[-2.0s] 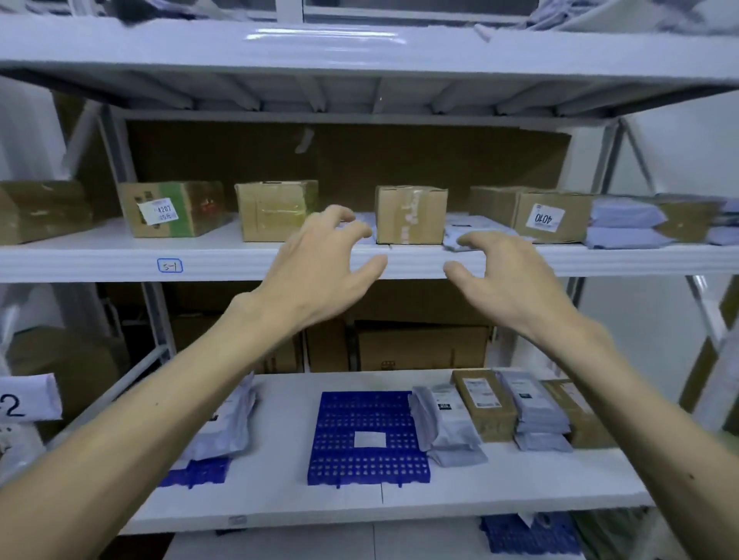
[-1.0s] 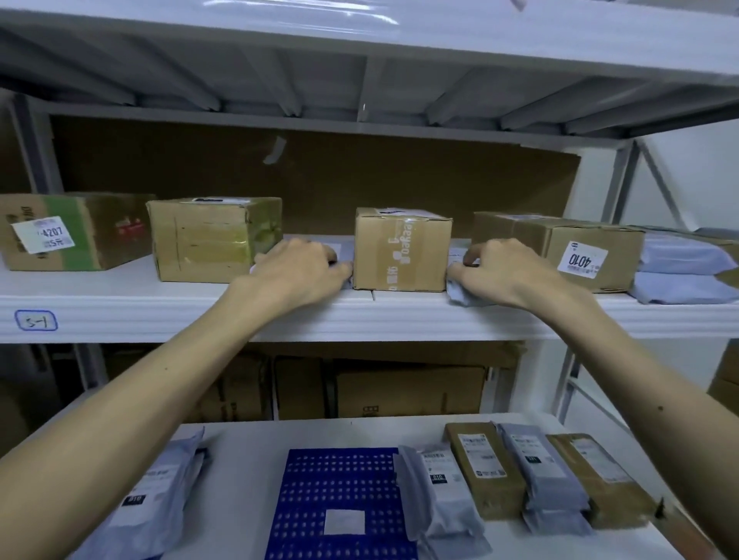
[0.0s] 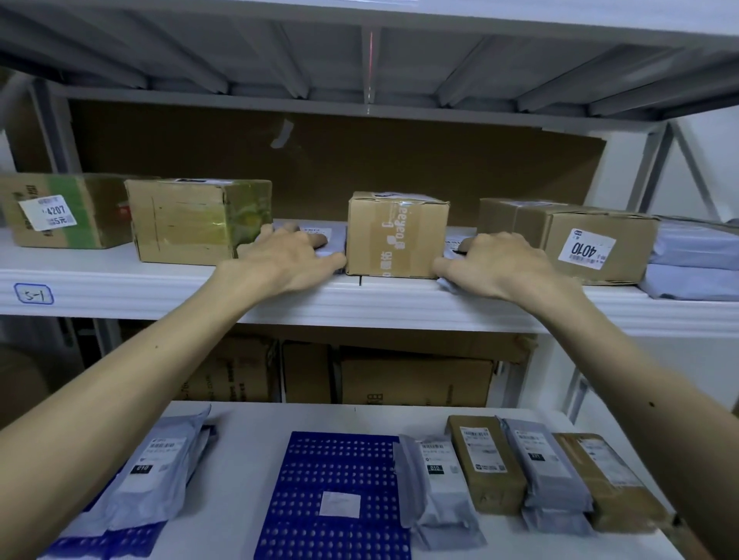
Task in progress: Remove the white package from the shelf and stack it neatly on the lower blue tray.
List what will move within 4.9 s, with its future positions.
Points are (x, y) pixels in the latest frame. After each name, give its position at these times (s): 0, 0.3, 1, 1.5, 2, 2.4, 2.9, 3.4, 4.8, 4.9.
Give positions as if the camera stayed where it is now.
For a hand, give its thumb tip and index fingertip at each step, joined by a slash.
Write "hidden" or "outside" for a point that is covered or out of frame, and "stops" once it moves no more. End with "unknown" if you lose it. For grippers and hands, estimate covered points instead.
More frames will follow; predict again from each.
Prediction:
white mailer bag labeled 231: (314, 239) (308, 238) (285, 164) (265, 149) (196, 228) outside outside outside (76, 448) (74, 451)
white mailer bag labeled 010: (464, 252) (468, 250) (464, 197) (484, 176) (485, 263) (330, 440) outside (136, 474) (153, 445) (155, 449)
left hand: (344, 254)/(324, 235) (336, 245)/(321, 237) (315, 150)/(306, 161) (286, 163)/(282, 133) (208, 326)/(207, 258) outside outside outside (61, 469)/(70, 453) (61, 471)/(67, 457)
right hand: (435, 265)/(467, 275) (439, 261)/(471, 278) (443, 202)/(467, 219) (439, 193)/(473, 196) (421, 342)/(465, 281) outside/(287, 486) outside (33, 542)/(113, 488) (96, 462)/(135, 447) (95, 471)/(135, 453)

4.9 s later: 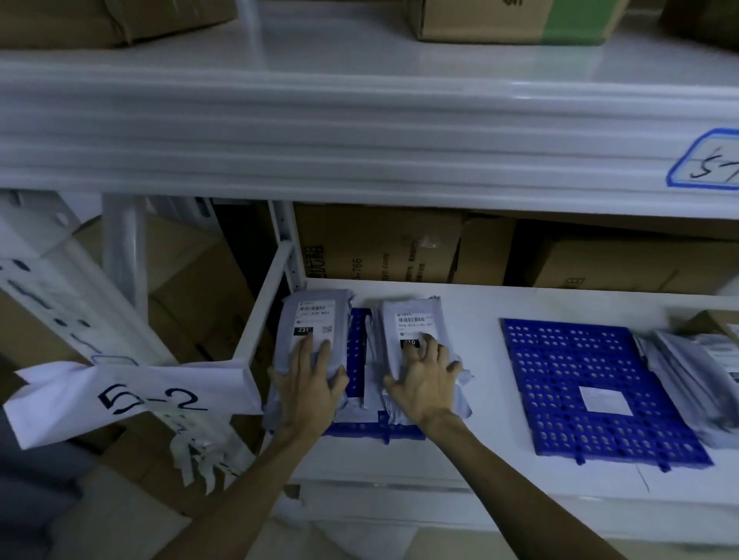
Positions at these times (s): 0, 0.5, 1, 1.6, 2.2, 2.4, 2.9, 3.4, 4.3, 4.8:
left hand: (340, 370)/(327, 352) (335, 379)/(321, 360) (337, 378)/(321, 363) (377, 403)/(364, 380) (495, 488)/(465, 441) (571, 547)/(519, 477) outside unknown
right hand: (385, 374)/(406, 352) (386, 370)/(404, 349) (390, 369)/(405, 350) (421, 380)/(433, 358) (560, 452)/(570, 417) (670, 533)/(679, 488) outside unknown

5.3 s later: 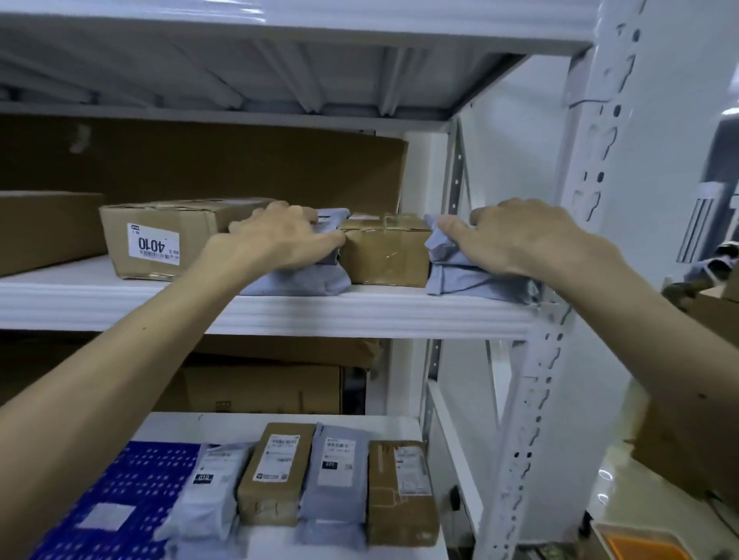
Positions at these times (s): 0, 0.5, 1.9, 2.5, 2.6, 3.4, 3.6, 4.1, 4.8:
thick white mailer bag labeled 231: (303, 233) (297, 231) (294, 216) (291, 185) (295, 185) outside outside outside outside
small white mailer bag labeled 231: (468, 242) (467, 242) (458, 216) (467, 188) (466, 187) (135, 333) outside outside outside
left hand: (351, 232)/(316, 222) (346, 228)/(318, 217) (327, 220)/(301, 207) (330, 204)/(312, 174) (329, 211)/(310, 177) outside outside unknown
right hand: (442, 210)/(476, 231) (421, 235)/(450, 243) (414, 213)/(465, 210) (439, 189)/(470, 174) (438, 198)/(467, 196) outside/(160, 316) outside/(25, 352) outside outside

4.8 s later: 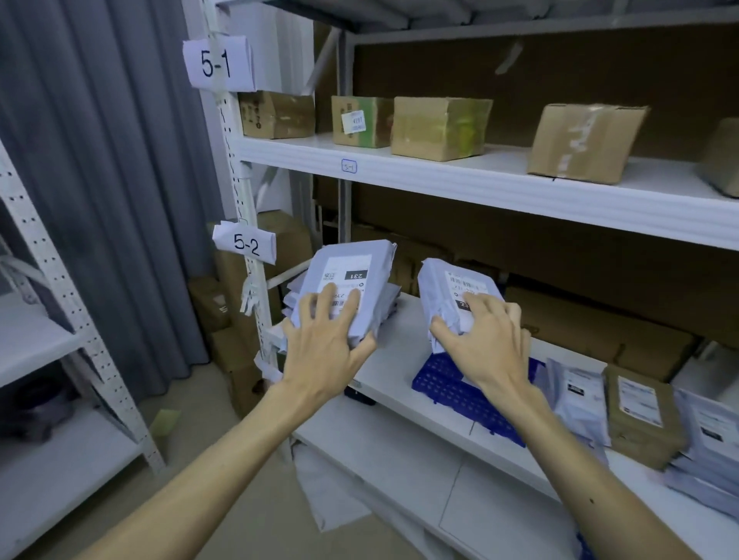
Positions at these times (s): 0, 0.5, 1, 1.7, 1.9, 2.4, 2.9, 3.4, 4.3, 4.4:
thick white mailer bag labeled 231: (344, 286) (312, 274) (322, 255) (322, 260) (318, 262) (316, 269) stops
small white mailer bag labeled 231: (460, 300) (406, 296) (383, 277) (374, 288) (374, 288) (369, 295) stops
left hand: (369, 330)/(352, 296) (325, 301)/(317, 277) (330, 270)/(325, 255) (327, 272)/(328, 256) (322, 274)/(322, 260) (322, 283)/(322, 267) (325, 284)/(325, 272) (326, 286)/(330, 283) (378, 313)/(390, 301) (408, 327)/(420, 309)
right hand: (438, 316)/(465, 296) (380, 300)/(407, 288) (363, 277)/(384, 270) (345, 281)/(366, 281) (346, 281)/(368, 281) (340, 287)/(362, 287) (344, 284)/(361, 284) (352, 295)/(367, 290) (407, 325)/(445, 316) (442, 342)/(486, 332)

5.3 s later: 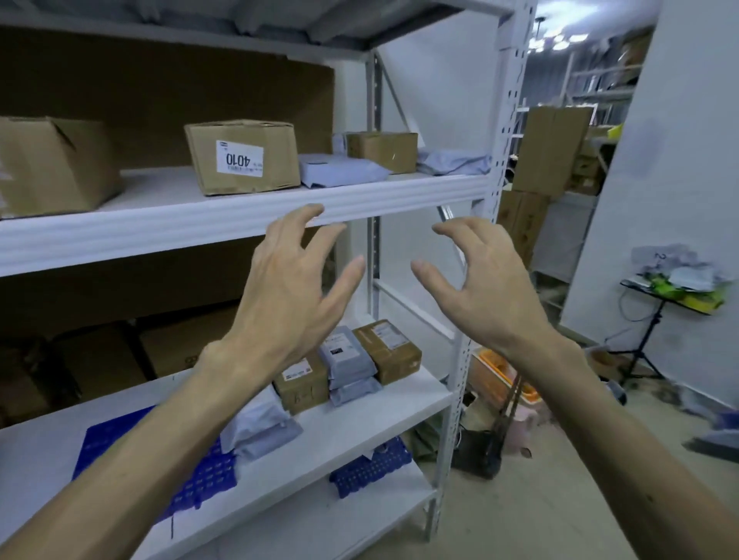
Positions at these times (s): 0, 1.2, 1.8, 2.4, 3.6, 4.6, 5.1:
wide white mailer bag labeled 010: (341, 171) (334, 165) (331, 162) (331, 160) (377, 128) (346, 296) (164, 444)
flat white mailer bag labeled 231: (454, 163) (435, 163) (423, 162) (424, 159) (470, 128) (458, 254) (347, 341)
left hand: (359, 257)/(344, 229) (389, 158)/(361, 163) (375, 167)/(333, 156) (371, 165)/(339, 163) (416, 148)/(385, 120) (411, 332)/(355, 289) (253, 482)/(174, 441)
right hand: (416, 259)/(434, 228) (432, 141)/(446, 173) (421, 157)/(424, 158) (416, 162)/(421, 162) (479, 136)/(475, 121) (488, 294)/(464, 251) (356, 401)/(345, 335)

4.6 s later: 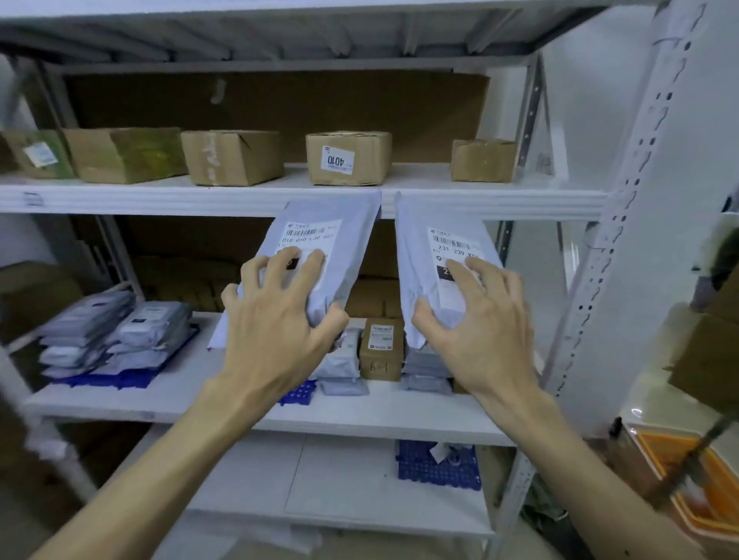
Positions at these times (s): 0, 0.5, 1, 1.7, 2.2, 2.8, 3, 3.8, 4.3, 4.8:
wide white mailer bag labeled 010: (306, 263) (196, 313) (68, 303) (37, 291) (48, 299) (61, 309) stops
flat white mailer bag labeled 231: (448, 263) (332, 305) (195, 295) (143, 280) (143, 292) (128, 308) stops
left hand: (335, 301)/(318, 261) (217, 351)/(201, 316) (74, 329)/(74, 302) (47, 305)/(41, 290) (62, 309)/(58, 301) (70, 328)/(68, 314) (73, 325)/(69, 311) (67, 323)/(72, 319) (72, 319)/(76, 315) (73, 325)/(81, 318)
right hand: (423, 296)/(446, 260) (297, 339)/(329, 300) (147, 318)/(190, 292) (112, 293)/(142, 279) (115, 304)/(140, 292) (95, 317)/(122, 309) (97, 314)/(123, 305) (98, 316)/(128, 309) (100, 312)/(125, 306) (107, 323)/(133, 315)

